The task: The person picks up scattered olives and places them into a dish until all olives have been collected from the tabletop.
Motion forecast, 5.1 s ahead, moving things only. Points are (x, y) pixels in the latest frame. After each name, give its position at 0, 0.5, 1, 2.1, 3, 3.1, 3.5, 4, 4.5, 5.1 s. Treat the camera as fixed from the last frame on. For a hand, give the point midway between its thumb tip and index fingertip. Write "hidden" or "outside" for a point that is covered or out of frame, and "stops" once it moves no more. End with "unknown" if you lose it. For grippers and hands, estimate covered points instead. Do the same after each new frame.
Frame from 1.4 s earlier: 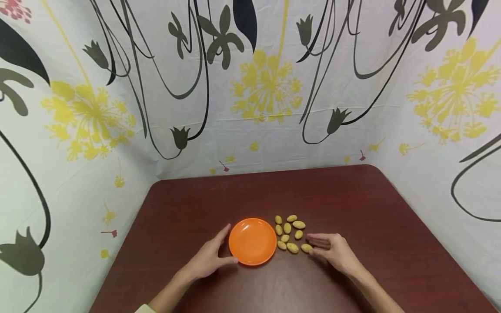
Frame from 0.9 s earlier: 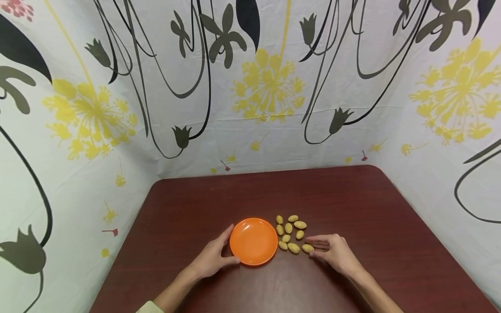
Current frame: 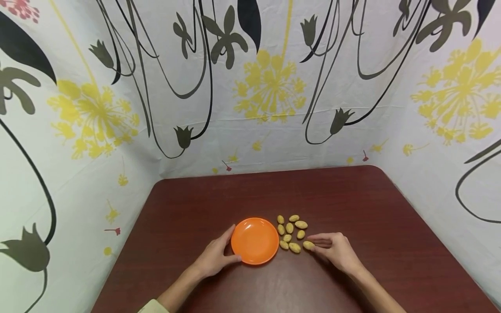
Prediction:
green olive: (308, 245) (297, 237) (275, 234) (247, 252) stops
right hand: (313, 243) (302, 235) (277, 232) (249, 251) (261, 242) (266, 240) (289, 235) (294, 243) stops

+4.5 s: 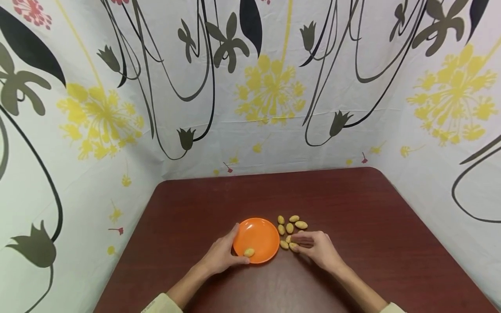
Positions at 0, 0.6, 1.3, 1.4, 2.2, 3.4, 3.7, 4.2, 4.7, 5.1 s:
green olive: (294, 247) (294, 246) (283, 231) (279, 231) (253, 240) (245, 246) stops
right hand: (296, 243) (296, 244) (286, 229) (281, 229) (255, 238) (248, 243) (249, 241) (272, 221) (301, 218) (305, 221)

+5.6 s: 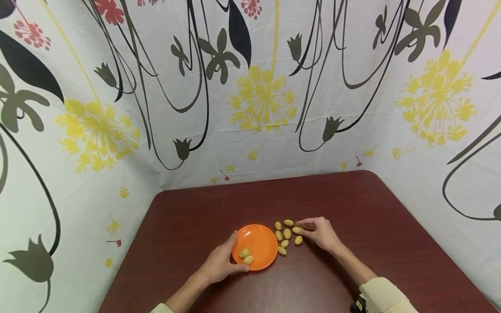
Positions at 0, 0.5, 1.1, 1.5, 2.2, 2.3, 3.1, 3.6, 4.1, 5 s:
green olive: (298, 230) (295, 220) (266, 225) (248, 240) (240, 246) stops
right hand: (301, 228) (299, 219) (270, 224) (250, 238) (244, 243) (244, 243) (271, 217) (294, 218) stops

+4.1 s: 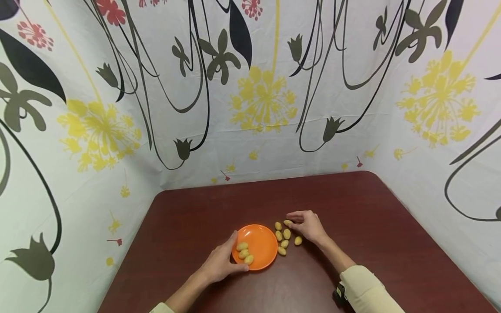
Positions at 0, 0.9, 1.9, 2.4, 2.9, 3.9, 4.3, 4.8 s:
green olive: (288, 223) (289, 222) (275, 219) (257, 225) (246, 234) (241, 240) stops
right hand: (293, 220) (293, 220) (279, 217) (261, 223) (249, 232) (245, 237) (245, 237) (250, 230)

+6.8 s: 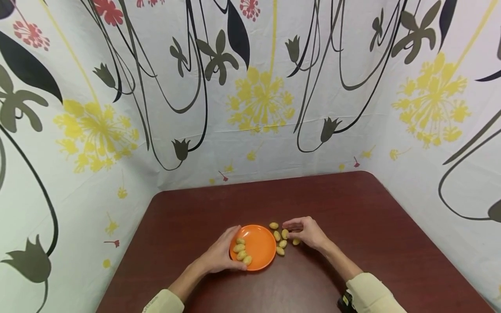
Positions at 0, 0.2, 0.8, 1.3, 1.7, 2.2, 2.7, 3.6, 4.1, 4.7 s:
green olive: (285, 234) (285, 234) (286, 233) (282, 227) (269, 226) (252, 232) (246, 235) stops
right hand: (289, 231) (289, 231) (288, 233) (285, 226) (271, 225) (254, 230) (250, 233) (255, 225) (273, 220) (276, 225)

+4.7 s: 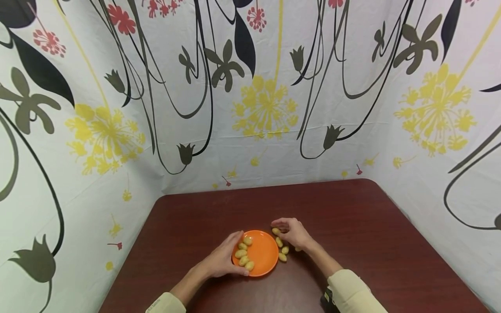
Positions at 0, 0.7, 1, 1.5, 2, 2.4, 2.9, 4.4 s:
green olive: (276, 231) (276, 231) (275, 230) (270, 227) (261, 229) (256, 234) (253, 237) (253, 239)
right hand: (279, 230) (279, 229) (278, 227) (273, 225) (265, 228) (259, 232) (256, 235) (270, 223)

